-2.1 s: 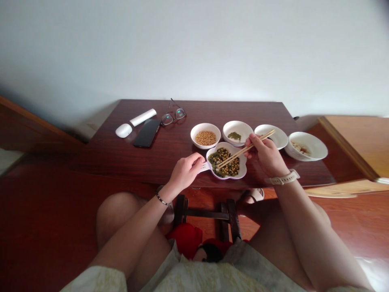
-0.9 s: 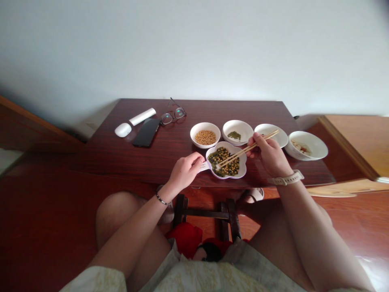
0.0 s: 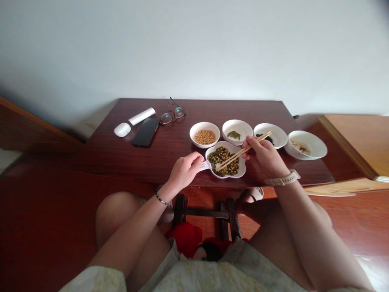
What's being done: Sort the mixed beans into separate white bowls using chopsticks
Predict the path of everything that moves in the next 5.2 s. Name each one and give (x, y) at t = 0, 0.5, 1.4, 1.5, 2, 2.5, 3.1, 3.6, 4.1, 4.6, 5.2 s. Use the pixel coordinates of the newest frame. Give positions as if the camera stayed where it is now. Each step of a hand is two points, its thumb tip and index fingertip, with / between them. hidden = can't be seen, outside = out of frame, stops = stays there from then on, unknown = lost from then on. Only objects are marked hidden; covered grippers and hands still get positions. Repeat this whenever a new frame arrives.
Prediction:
pair of wooden chopsticks: (244, 150) (244, 150) (244, 150) (244, 150) (244, 151) (245, 150) (250, 146) (250, 129) (249, 131) (245, 145) (245, 147)
yellow soybean: hidden hidden hidden hidden hidden hidden (218, 162) (214, 132) hidden hidden hidden
right hand: (247, 136)/(244, 148) (246, 134)/(245, 148) (247, 135)/(245, 148) (247, 135)/(245, 148) (247, 135)/(245, 148) (250, 135)/(247, 147) (258, 129)/(255, 141) (265, 114)/(258, 127) (263, 116)/(256, 128) (252, 127)/(249, 139) (251, 131)/(246, 144)

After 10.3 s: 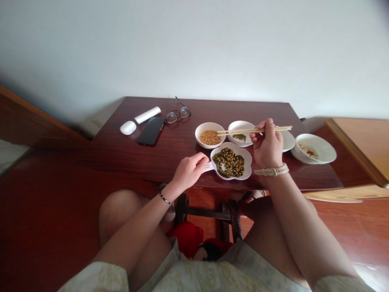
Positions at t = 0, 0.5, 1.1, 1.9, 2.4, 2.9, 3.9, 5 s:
pair of wooden chopsticks: (255, 131) (255, 141) (250, 145) (250, 145) (252, 142) (253, 141) (253, 137) (253, 140)
right hand: (269, 116)/(262, 130) (265, 124)/(259, 138) (256, 130)/(251, 143) (258, 129)/(254, 141) (260, 126)/(257, 139) (263, 123)/(259, 137) stops

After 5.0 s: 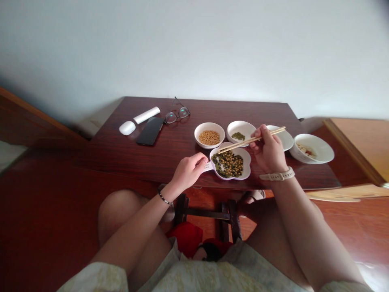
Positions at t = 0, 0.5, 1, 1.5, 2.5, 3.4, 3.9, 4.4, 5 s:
pair of wooden chopsticks: (252, 140) (253, 132) (254, 133) (257, 135) (253, 145) stops
yellow soybean: (219, 152) (219, 133) hidden hidden hidden hidden hidden hidden hidden
right hand: (263, 123)/(259, 136) (269, 116)/(264, 128) (266, 119)/(256, 132) (268, 119)/(261, 133) (260, 128)/(254, 142) (259, 129)/(253, 142) stops

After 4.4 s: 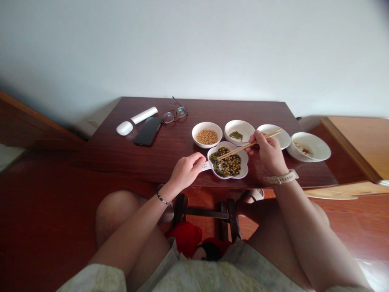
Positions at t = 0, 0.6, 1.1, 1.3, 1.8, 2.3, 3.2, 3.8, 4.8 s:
pair of wooden chopsticks: (250, 144) (249, 144) (249, 145) (249, 145) (247, 145) (246, 145) (247, 131) (246, 132) (277, 142)
yellow soybean: hidden hidden hidden hidden hidden (216, 161) (215, 131) hidden hidden
right hand: (255, 128)/(251, 142) (254, 129)/(249, 142) (254, 129)/(250, 142) (254, 129)/(251, 142) (252, 130)/(248, 143) (251, 130)/(249, 143) (261, 117)/(257, 128) (255, 119)/(247, 131) (288, 129)/(269, 141)

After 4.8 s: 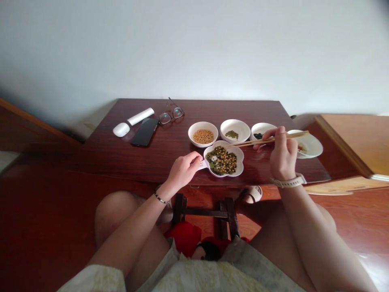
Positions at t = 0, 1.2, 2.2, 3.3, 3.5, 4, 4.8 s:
pair of wooden chopsticks: (270, 140) (270, 144) (256, 146) (264, 143) (255, 143) (261, 143) (250, 146)
right hand: (279, 126)/(263, 139) (268, 132)/(261, 146) (266, 134)/(254, 146) (273, 130)/(261, 141) (262, 132)/(253, 142) (270, 130)/(259, 142) (256, 136)/(248, 146)

